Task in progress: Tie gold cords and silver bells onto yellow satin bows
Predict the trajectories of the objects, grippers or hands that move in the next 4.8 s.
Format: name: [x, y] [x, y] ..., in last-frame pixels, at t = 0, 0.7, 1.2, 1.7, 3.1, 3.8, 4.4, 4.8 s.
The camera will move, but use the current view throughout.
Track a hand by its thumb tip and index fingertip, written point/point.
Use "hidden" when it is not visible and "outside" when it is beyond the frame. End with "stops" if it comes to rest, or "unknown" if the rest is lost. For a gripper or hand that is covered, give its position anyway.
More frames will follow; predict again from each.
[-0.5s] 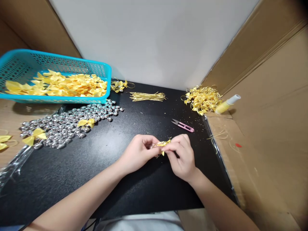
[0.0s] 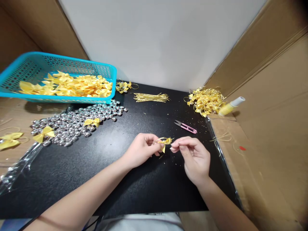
left hand: [163, 146]/[162, 150] [164, 147]/[162, 149] [165, 140]/[163, 141] [166, 139]/[162, 142] [166, 143]/[167, 142] [168, 149]/[167, 147] [160, 141]/[162, 141] [160, 139]/[161, 143]
right hand: [181, 145]/[179, 146] [185, 137]/[181, 140] [167, 143]/[166, 141] [168, 139]/[170, 148] [176, 138]/[175, 143] [175, 140]/[175, 145] [176, 151]/[170, 150] [171, 151]/[170, 151]

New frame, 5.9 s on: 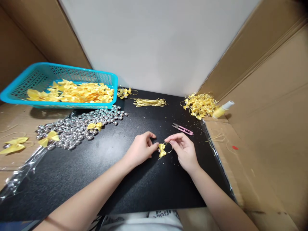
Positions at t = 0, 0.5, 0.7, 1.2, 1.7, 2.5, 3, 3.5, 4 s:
yellow satin bow with gold cord and silver bell: [162, 150] [162, 151] [162, 151] [161, 154] [161, 147] [159, 144] [160, 147] [162, 149] [161, 150]
left hand: [159, 143]/[157, 140] [163, 148]/[166, 148] [165, 150]/[166, 150] [167, 152]/[165, 156] [164, 143]/[161, 149] [165, 149]/[166, 136] [165, 149]/[171, 141] [168, 142]/[168, 147] [165, 142]/[164, 149]
right hand: [170, 139]/[171, 141] [169, 140]/[171, 139] [169, 140]/[170, 139] [171, 138]/[174, 136] [172, 135]/[175, 130] [170, 142]/[174, 138] [169, 143]/[174, 141] [166, 142]/[167, 137] [163, 144]/[168, 146]

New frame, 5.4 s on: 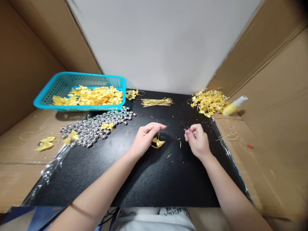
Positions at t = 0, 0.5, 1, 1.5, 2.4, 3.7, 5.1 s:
pink thread snips: [187, 131] [169, 135] [169, 134] [169, 134] [187, 122] [190, 123] [190, 123]
left hand: [160, 126]/[166, 129] [161, 127]/[167, 129] [163, 128]/[167, 131] [160, 125]/[165, 128] [157, 122]/[157, 130] [166, 133]/[171, 137] [166, 133]/[170, 138]
right hand: [186, 130]/[189, 133] [167, 135]/[172, 140] [166, 134]/[174, 141] [167, 135]/[173, 140] [188, 124]/[185, 121] [170, 142]/[165, 142] [169, 140]/[168, 147]

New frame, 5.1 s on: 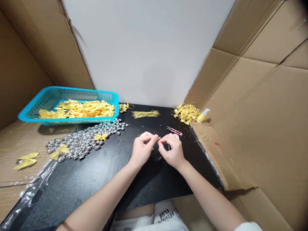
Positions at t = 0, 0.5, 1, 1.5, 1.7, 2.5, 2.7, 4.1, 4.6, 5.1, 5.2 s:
left hand: [158, 136]/[161, 141] [160, 140]/[163, 144] [167, 143]/[169, 147] [163, 143]/[167, 145] [163, 143]/[166, 146] [165, 143]/[167, 146] [164, 143]/[166, 146] [141, 152]/[141, 149] [143, 149]/[143, 148] [144, 146]/[142, 149] [145, 148]/[142, 149]
right hand: [161, 142]/[160, 147] [161, 144]/[160, 141] [171, 141]/[169, 141] [214, 133]/[215, 134] [210, 133]/[210, 134] [209, 133]/[210, 135] [208, 133]/[210, 136] [150, 153]/[148, 154] unknown

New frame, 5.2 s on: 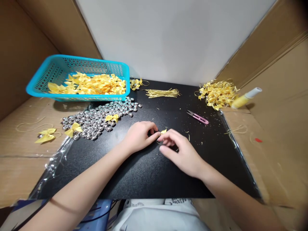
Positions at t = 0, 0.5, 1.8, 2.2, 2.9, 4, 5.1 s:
yellow satin bow with gold cord and silver bell: [164, 133] [166, 137] [164, 133] [164, 134] [167, 137] [167, 143] [162, 139]
left hand: [160, 134]/[156, 135] [161, 137]/[158, 139] [161, 140]/[156, 146] [162, 141]/[152, 149] [165, 138]/[160, 146] [168, 138]/[167, 145] [169, 143]/[167, 146]
right hand: [163, 150]/[160, 148] [164, 138]/[161, 137] [165, 136]/[163, 139] [164, 137]/[163, 140] [165, 140]/[166, 141] [168, 137]/[167, 140] [169, 136]/[168, 139]

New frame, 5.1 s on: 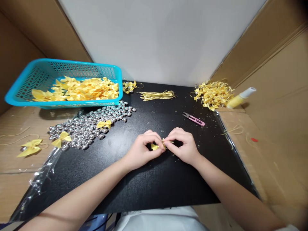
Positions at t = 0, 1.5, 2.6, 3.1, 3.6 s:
left hand: [165, 149]/[163, 152] [163, 143]/[162, 145] [162, 141]/[163, 144] [161, 141]/[161, 145] [162, 141]/[161, 146]

